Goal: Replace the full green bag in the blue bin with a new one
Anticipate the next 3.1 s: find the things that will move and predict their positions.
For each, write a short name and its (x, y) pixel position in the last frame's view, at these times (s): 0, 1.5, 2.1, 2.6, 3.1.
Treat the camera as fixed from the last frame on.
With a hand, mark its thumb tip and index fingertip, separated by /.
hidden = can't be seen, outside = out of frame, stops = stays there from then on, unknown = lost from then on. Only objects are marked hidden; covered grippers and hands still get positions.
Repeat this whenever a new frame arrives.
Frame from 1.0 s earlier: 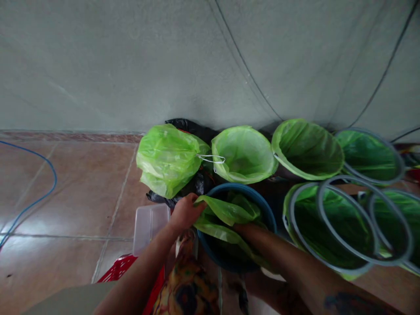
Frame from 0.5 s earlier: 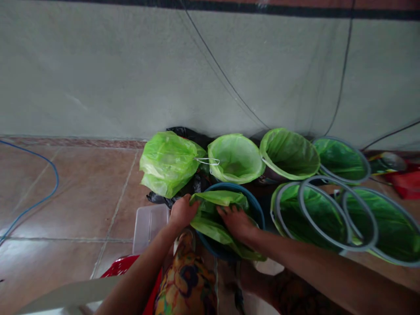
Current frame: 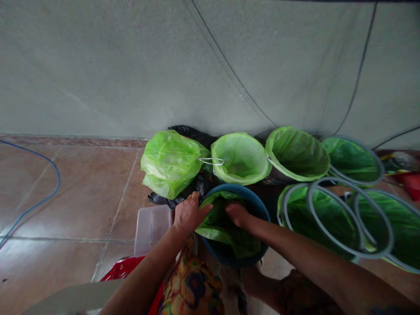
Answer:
green plastic bag: (228, 225) (236, 213) (236, 209) (235, 214) (232, 218)
left hand: (209, 205)/(199, 198) (218, 193)/(218, 195) (212, 181)/(211, 188) (207, 195)/(206, 198) (202, 219)/(200, 216)
right hand: (223, 213)/(220, 212) (262, 188)/(262, 190) (257, 187)/(253, 190) (259, 195)/(259, 197) (264, 209)/(263, 203)

